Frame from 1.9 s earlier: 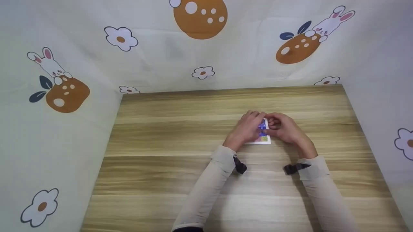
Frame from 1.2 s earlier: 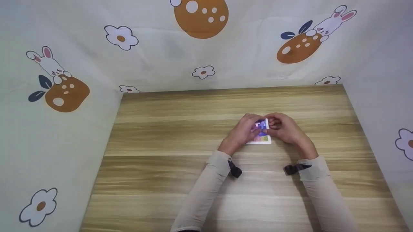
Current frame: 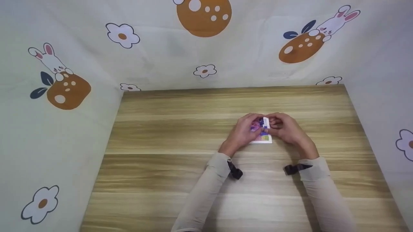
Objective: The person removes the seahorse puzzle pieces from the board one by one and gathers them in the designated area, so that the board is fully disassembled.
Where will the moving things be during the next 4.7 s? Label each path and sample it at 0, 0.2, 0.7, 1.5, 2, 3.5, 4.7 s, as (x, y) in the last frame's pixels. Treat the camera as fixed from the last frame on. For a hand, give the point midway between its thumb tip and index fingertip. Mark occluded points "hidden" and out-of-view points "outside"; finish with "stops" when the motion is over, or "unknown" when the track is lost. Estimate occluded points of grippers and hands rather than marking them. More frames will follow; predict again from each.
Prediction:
dark blue corner puzzle piece with star: (261, 122) (258, 121) (245, 122) (235, 123) (236, 123) hidden hidden
left hand: (261, 125) (258, 123) (243, 124) (234, 125) (233, 125) (250, 123) (253, 125)

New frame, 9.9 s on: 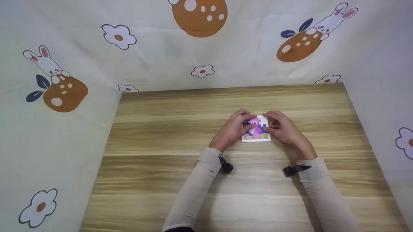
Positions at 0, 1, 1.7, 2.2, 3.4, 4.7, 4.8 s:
pink seahorse head puzzle piece: (254, 121) (238, 122) (225, 121) (225, 122) hidden hidden hidden
left hand: (253, 123) (236, 124) (223, 122) (222, 123) (228, 125) (243, 124) (243, 123)

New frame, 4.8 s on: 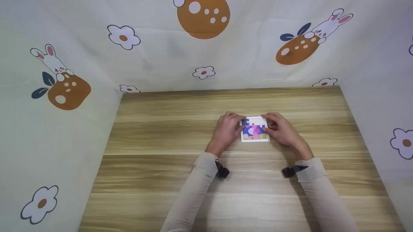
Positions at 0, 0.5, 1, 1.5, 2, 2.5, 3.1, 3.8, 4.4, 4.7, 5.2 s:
teal and blue corner puzzle piece: (245, 122) (245, 121) (245, 121) (244, 121) (239, 120) (222, 118) (215, 122) stops
left hand: (243, 124) (243, 123) (243, 123) (243, 123) (237, 121) (218, 120) (210, 123) (210, 125) (210, 125) (210, 124) (217, 125)

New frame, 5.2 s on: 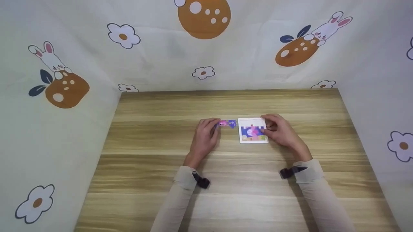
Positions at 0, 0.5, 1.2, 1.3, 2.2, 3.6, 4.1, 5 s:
left hand: (216, 125) (236, 128) (254, 131) (255, 131) (259, 134) (256, 131) stops

